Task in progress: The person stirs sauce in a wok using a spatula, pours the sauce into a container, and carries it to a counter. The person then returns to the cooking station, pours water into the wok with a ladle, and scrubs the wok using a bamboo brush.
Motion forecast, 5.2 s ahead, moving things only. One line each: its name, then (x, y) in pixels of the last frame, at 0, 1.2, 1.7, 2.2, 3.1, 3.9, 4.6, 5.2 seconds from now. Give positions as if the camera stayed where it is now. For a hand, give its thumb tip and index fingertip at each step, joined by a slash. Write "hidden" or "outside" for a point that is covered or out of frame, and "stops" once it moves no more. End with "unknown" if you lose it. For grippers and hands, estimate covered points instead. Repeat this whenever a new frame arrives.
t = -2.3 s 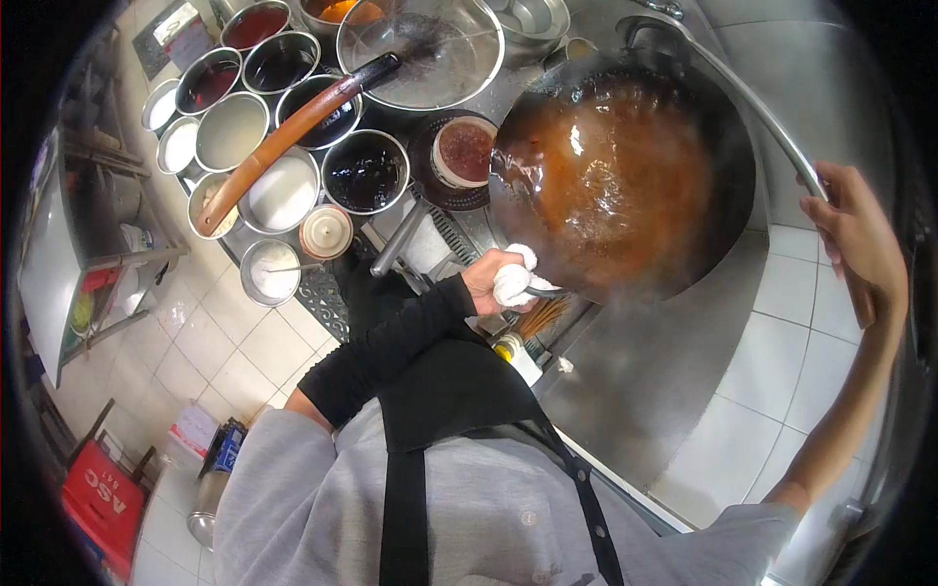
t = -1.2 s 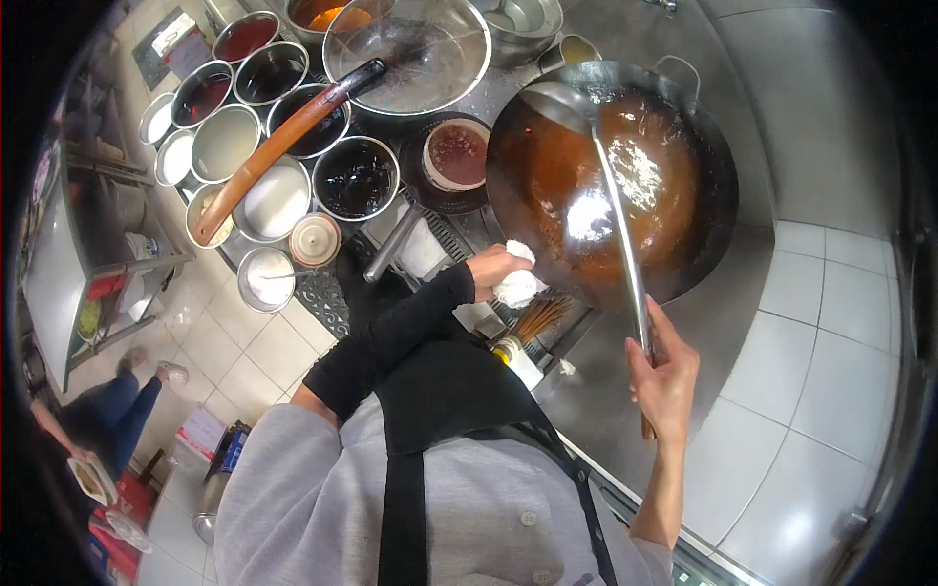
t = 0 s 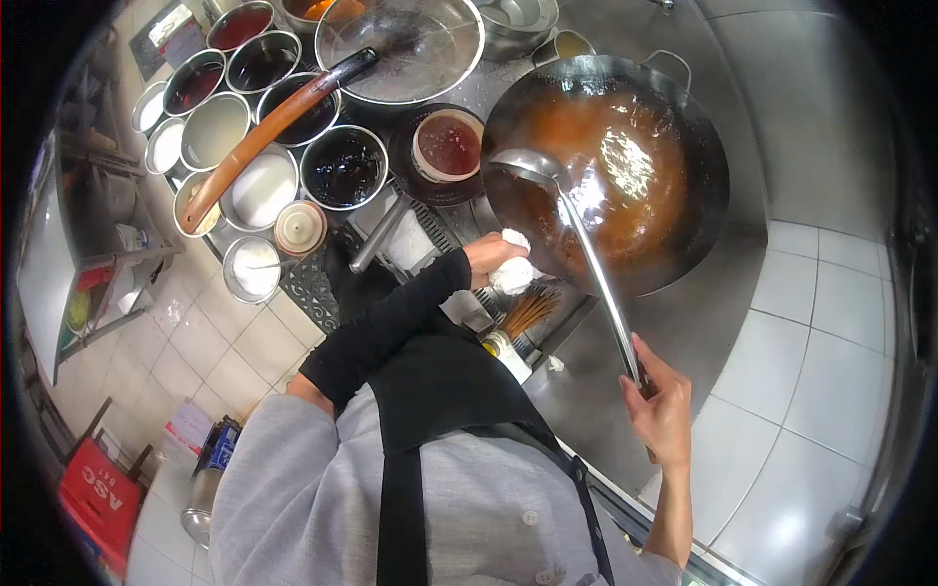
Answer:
large black wok: (605, 176) (613, 184) (616, 192) (617, 192) (608, 175) (605, 138) stops
long steel ladle with wooden grip: (595, 271) (604, 309) (611, 302) (598, 302) (672, 243) (627, 167) (524, 213) (592, 193)
white cloth: (511, 267) (521, 272) (526, 276) (525, 281) (514, 278) (502, 260) (493, 259) (493, 253)
left hand: (525, 256)/(528, 261) (530, 280)/(536, 268) (537, 274)/(537, 274) (533, 282)/(532, 284) (530, 264)/(529, 271) (518, 251)/(520, 251) (506, 249)/(510, 252) (504, 246)/(508, 250)
right hand: (629, 382)/(638, 336) (633, 428)/(640, 389) (638, 428)/(646, 387) (624, 416)/(630, 376) (637, 351)/(667, 317) (567, 271)/(608, 236) (527, 332)/(549, 288) (545, 304)/(577, 271)

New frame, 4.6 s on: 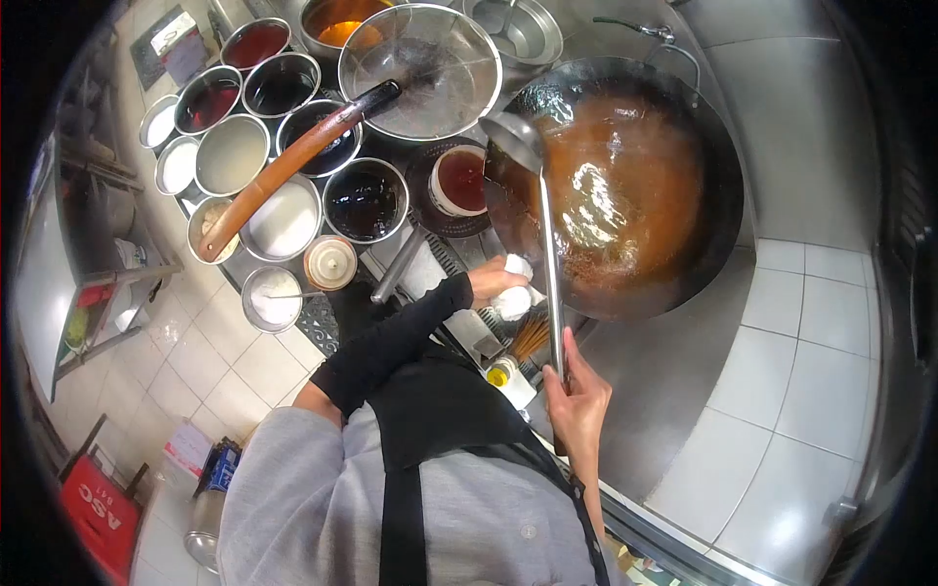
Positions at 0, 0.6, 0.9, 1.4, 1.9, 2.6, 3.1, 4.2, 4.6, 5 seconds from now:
large black wok: (614, 188) (612, 186) (610, 186) (611, 186) (610, 189) (610, 185) (609, 192) (574, 224) (575, 216) (575, 216)
long steel ladle with wooden grip: (551, 256) (609, 237) (549, 268) (576, 267) (563, 265) (581, 286) (553, 284) (626, 327) (649, 269) (614, 173)
white cloth: (513, 293) (512, 287) (512, 286) (512, 285) (513, 286) (519, 282) (514, 285) (537, 285) (456, 267) (423, 275)
left hand: (525, 283)/(528, 286) (524, 281)/(526, 284) (524, 286)/(525, 283) (528, 276)/(530, 280) (528, 275)/(530, 280) (533, 274)/(534, 276) (531, 275)/(533, 278) (554, 273)/(550, 280) (491, 274)/(478, 263) (455, 291)/(440, 260)
right hand: (554, 362)/(573, 323) (567, 337)/(595, 306) (543, 366)/(559, 330) (553, 357)/(571, 325) (553, 366)/(570, 333) (562, 374)/(579, 344) (555, 379)/(567, 344) (614, 377)/(612, 369) (633, 312)/(633, 306) (613, 144)/(616, 147)

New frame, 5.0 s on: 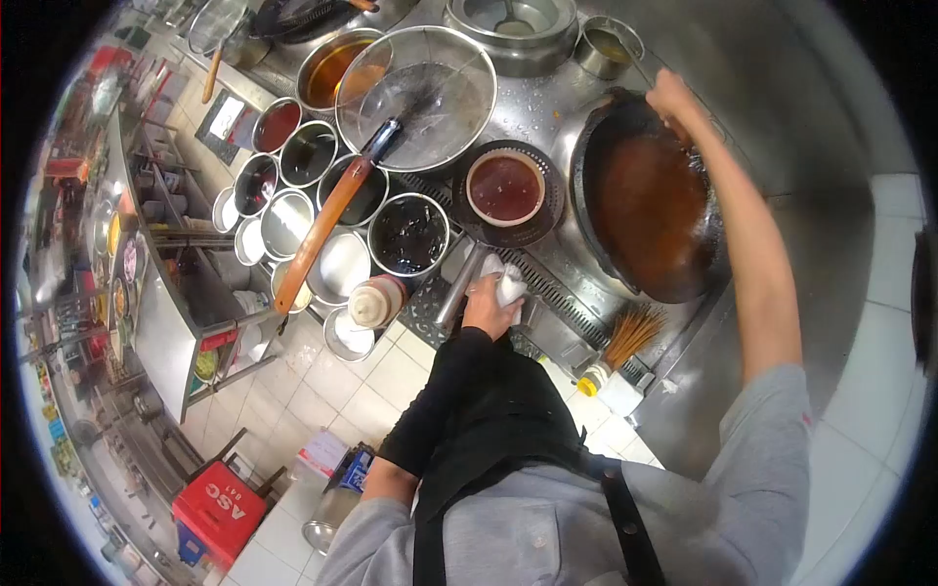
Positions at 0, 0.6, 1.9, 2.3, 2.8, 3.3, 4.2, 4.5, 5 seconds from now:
long steel ladle with wooden grip: (677, 129) (752, 303) (648, 346) (648, 346) hidden hidden hidden hidden hidden
round plastic sauce container: (506, 188) (506, 188) (507, 189) (511, 191) (421, 225) (170, 369) (143, 438) (133, 443) (113, 419)
left hand: (520, 303)/(499, 274) (493, 296)/(488, 275) (474, 193)/(472, 177) (480, 198)/(472, 168) (343, 277)/(324, 231) (159, 415)/(154, 402) (141, 457)/(139, 453) (130, 458)/(129, 454) (110, 431)/(108, 424)
right hand: (653, 95)/(660, 98) (709, 355)/(728, 342) (521, 209)/(531, 218) (529, 218)/(535, 224) (452, 268)/(461, 276) (173, 390)/(178, 392) (137, 437)/(136, 436) (128, 443)/(129, 442) (111, 421)/(111, 420)

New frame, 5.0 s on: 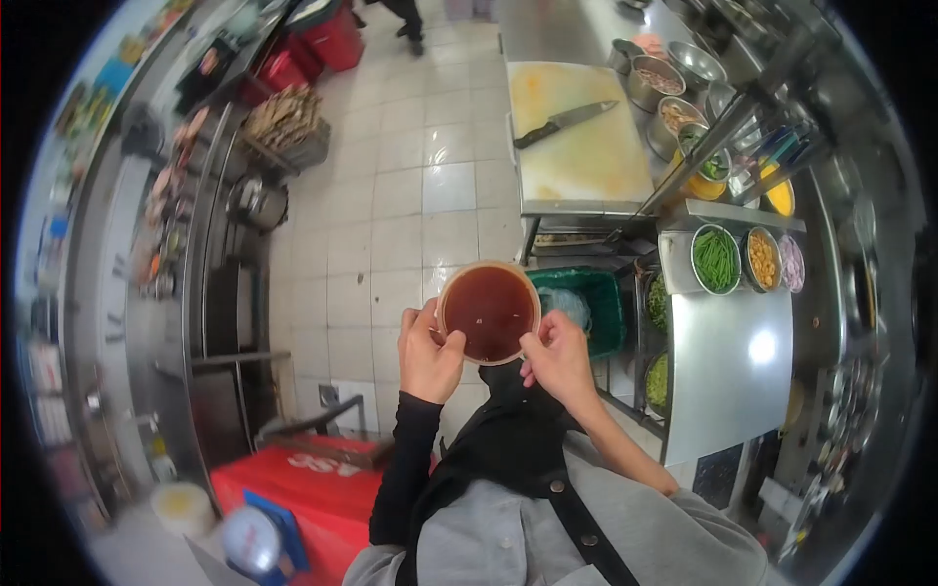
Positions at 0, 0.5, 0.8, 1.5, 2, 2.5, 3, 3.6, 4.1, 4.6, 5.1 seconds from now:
round plastic sauce container: (488, 312) (429, 117) (423, 39) outside outside outside outside outside outside outside outside
left hand: (453, 333)/(450, 303) (394, 116)/(399, 102) (396, 37)/(404, 32) outside outside outside outside outside outside outside outside
right hand: (527, 335)/(538, 338) (449, 129)/(456, 134) (435, 48)/(438, 50) outside outside outside outside outside outside outside outside

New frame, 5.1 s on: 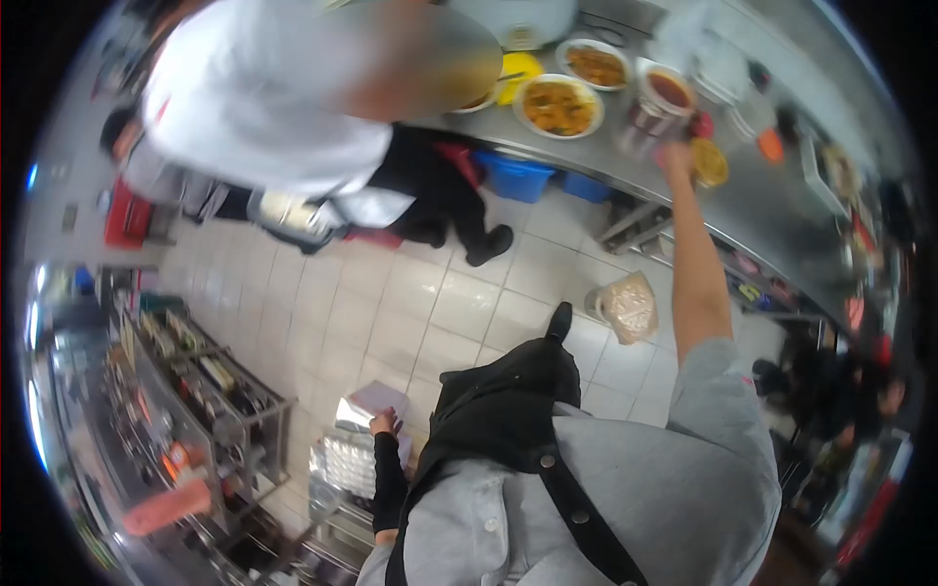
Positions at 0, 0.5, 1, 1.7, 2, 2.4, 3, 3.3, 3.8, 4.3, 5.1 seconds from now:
left hand: (386, 403)/(390, 402) (312, 413)/(315, 407) (288, 424)/(291, 428) (188, 359)/(190, 358) (155, 321)/(156, 318) (126, 303)/(125, 299) (103, 285)/(103, 282) (99, 290)/(99, 288) (99, 318)/(99, 318) (98, 338)/(98, 337) (94, 375)/(94, 376)
right hand: (666, 139)/(670, 144) (482, 374)/(489, 373) (270, 275)/(274, 278) (218, 282)/(221, 282) (188, 275)/(189, 276) (145, 249)/(147, 248) (123, 251)/(125, 251) (107, 263)/(109, 264) (112, 289)/(114, 287) (114, 294)/(114, 293) (96, 366)/(96, 368)

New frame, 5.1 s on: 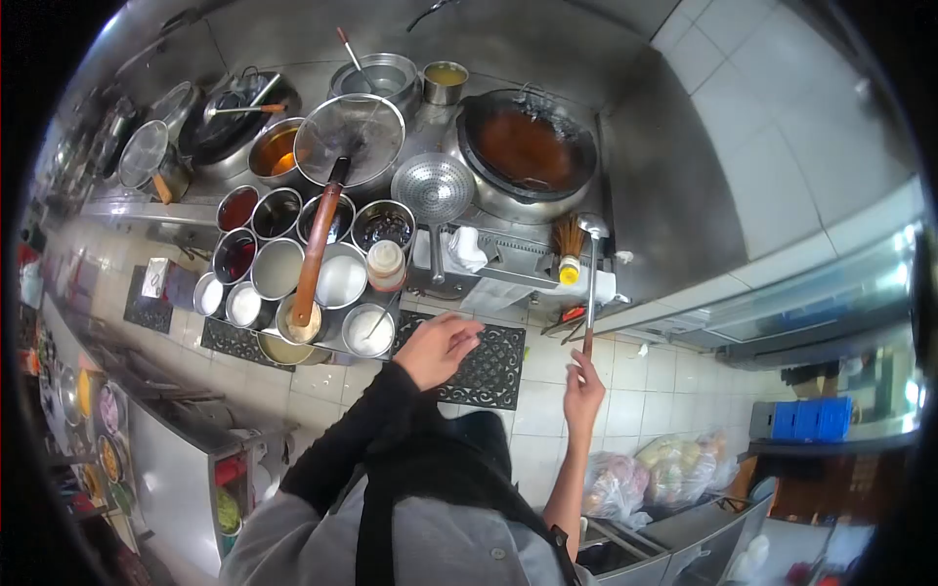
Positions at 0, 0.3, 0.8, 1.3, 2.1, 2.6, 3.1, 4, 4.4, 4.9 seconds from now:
long steel ladle with wooden grip: (592, 281) (592, 281) (592, 281) (592, 281) (592, 281) (592, 281) (592, 281) (463, 93) (400, 87) (469, 91)
left hand: (475, 342)/(479, 331) (529, 242)/(534, 231) (500, 145)/(500, 136) (399, 49)/(404, 43) (383, 47)/(373, 47) (416, 52)/(425, 43) (556, 325)/(544, 331) (521, 310)/(515, 318) (455, 231)/(461, 241) (466, 185)/(461, 187)
right hand: (574, 370)/(575, 354) (625, 300)/(626, 295) (545, 72)/(548, 71) (447, 1)/(450, 4) (395, 41)/(393, 44) (509, 61)/(510, 60) (591, 323)/(614, 311) (475, 118)/(474, 110) (406, 82)/(402, 86) (494, 104)/(484, 107)

